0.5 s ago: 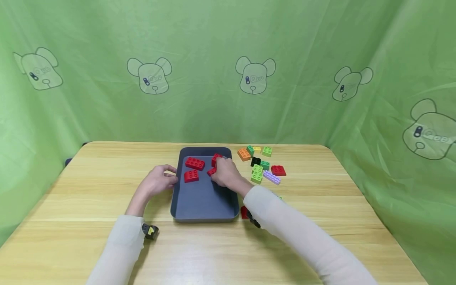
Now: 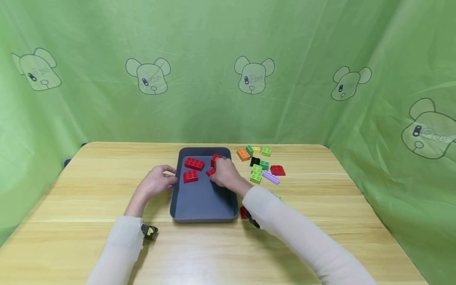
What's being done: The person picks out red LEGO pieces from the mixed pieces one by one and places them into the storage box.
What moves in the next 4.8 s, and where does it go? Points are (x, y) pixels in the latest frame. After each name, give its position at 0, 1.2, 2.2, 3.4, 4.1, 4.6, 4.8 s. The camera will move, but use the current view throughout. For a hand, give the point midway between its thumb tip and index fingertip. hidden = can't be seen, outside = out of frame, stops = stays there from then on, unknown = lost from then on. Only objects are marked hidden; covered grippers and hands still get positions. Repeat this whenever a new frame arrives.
red rounded LEGO brick: (278, 170) (278, 170) (278, 170) (275, 172) (272, 169) (255, 160) (244, 157)
right hand: (225, 173) (249, 154) (284, 158) (286, 169) (283, 166) (267, 159) (255, 159)

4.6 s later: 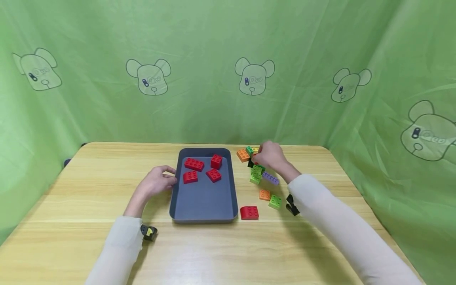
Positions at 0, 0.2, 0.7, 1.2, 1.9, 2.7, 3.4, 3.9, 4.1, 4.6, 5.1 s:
red rounded LEGO brick: (255, 161) (244, 158) (212, 166) (195, 178) (188, 192) (188, 195) (192, 195) stops
right hand: (267, 160) (255, 160) (223, 167) (208, 181) (200, 191) (200, 196) (202, 185) (225, 168) (236, 170) (250, 186) (252, 206)

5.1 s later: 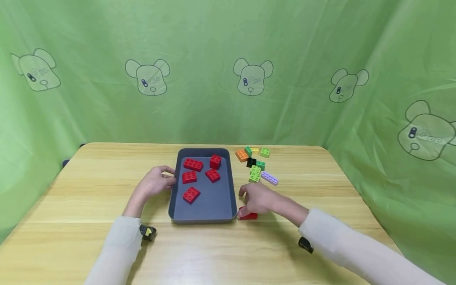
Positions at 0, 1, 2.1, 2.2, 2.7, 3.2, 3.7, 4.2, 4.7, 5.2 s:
red curved LEGO brick: (248, 214) (245, 199) (245, 194) (245, 190) (237, 175) (219, 177) (214, 187) (212, 190) stops
right hand: (251, 205) (252, 202) (254, 196) (254, 192) (247, 176) (229, 178) (225, 186) (223, 190) stops

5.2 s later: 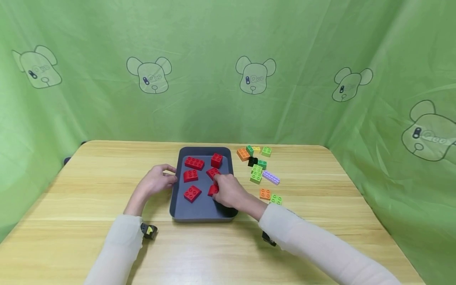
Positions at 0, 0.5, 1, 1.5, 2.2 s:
right hand: (226, 191) (225, 183) (243, 170) (244, 176) (243, 175)

